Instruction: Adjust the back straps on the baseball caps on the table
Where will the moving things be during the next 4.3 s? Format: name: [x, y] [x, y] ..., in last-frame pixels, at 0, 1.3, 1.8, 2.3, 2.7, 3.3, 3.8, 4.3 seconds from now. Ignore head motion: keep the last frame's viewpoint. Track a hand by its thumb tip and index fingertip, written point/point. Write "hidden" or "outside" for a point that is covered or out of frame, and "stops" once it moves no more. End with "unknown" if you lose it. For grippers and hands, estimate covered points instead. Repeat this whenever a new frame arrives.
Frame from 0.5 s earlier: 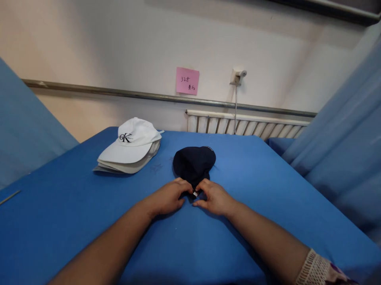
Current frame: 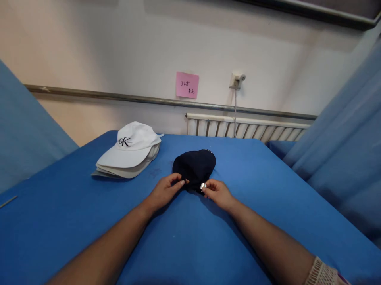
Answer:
left hand: [186, 182]/[188, 184] [179, 182]/[183, 181] [193, 219]/[204, 212] [195, 221]/[200, 216] [196, 212]/[201, 203] [184, 190]/[188, 191] [194, 216]/[198, 215] [182, 180]/[183, 177]
right hand: [200, 188]/[204, 192] [210, 181]/[212, 187] [208, 193]/[209, 195] [208, 198]/[208, 196] [211, 205]/[206, 198] [213, 204]/[206, 196] [211, 202]/[206, 199] [212, 195]/[207, 192]

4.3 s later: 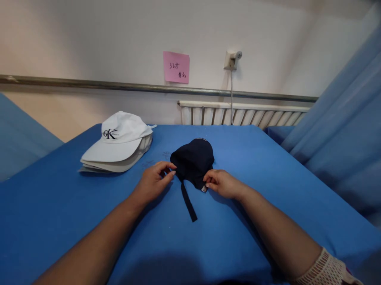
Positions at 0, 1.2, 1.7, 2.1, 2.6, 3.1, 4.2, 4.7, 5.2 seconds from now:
left hand: [175, 172]/[176, 170] [189, 208]/[194, 203] [179, 184]/[184, 183] [187, 200]/[189, 200] [178, 172]/[177, 177] [170, 165]/[168, 170] [175, 168]/[173, 172] [180, 173]/[176, 176] [187, 178]/[183, 179]

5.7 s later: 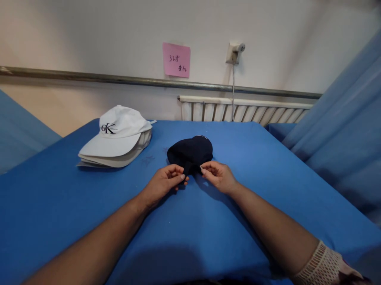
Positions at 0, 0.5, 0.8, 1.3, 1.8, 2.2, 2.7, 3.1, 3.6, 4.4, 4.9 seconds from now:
left hand: [188, 176]/[184, 174] [191, 180]/[187, 182] [191, 180]/[188, 182] [191, 181]/[188, 183] [191, 182]/[188, 184] [192, 182]/[189, 185] [193, 183]/[190, 186] [193, 181]/[191, 184] [192, 180]/[191, 181] [193, 183]/[192, 185] [193, 183]/[191, 185]
right hand: [202, 171]/[200, 170] [199, 177]/[197, 174] [199, 180]/[197, 177] [202, 178]/[202, 175] [200, 179]/[200, 176] [199, 180]/[199, 177] [199, 181]/[199, 178] stops

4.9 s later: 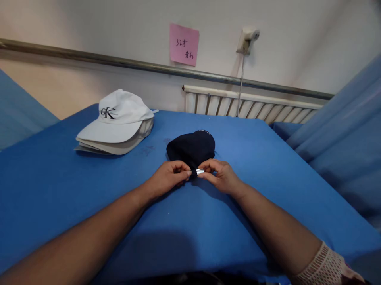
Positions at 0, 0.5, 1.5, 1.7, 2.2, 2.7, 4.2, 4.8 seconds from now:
right hand: [199, 175]/[199, 172] [199, 177]/[198, 174] [197, 179]/[196, 175] [197, 179]/[196, 176] [198, 177]/[198, 174] [198, 178]/[198, 175] [198, 182]/[197, 178] [196, 186]/[195, 182]

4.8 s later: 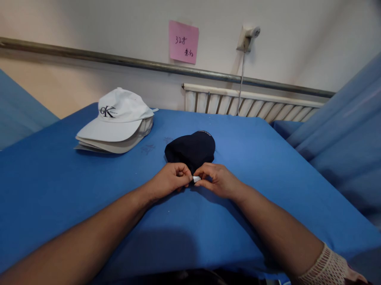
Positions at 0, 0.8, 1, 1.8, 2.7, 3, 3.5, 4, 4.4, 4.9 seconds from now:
dark navy baseball cap: [190, 150] [191, 150] [190, 150] [190, 151] [190, 152] [191, 149] [197, 140] stops
left hand: [192, 180]/[190, 181] [197, 176]/[193, 177] [195, 174]/[192, 174] [195, 176]/[194, 175] [181, 165]/[188, 164] [188, 163]/[198, 157] [191, 155]/[194, 151] [194, 161]/[195, 162] stops
right hand: [196, 184]/[195, 180] [197, 181]/[195, 178] [199, 178]/[197, 175] [200, 178]/[198, 175] [196, 184]/[195, 181] [196, 184]/[194, 181] [203, 167]/[201, 164] stops

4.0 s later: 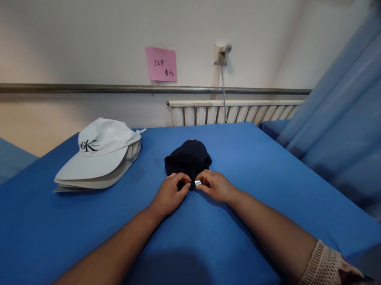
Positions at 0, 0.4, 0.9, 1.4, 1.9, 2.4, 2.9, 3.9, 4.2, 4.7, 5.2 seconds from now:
left hand: [189, 184]/[191, 184] [190, 184]/[191, 182] [190, 186]/[191, 185] [191, 186]/[191, 187] [191, 187]/[191, 188] [192, 187]/[192, 189] [190, 185]/[191, 185] [191, 188]/[191, 191] [183, 180]/[187, 180] [187, 188]/[190, 187] [181, 176]/[185, 179]

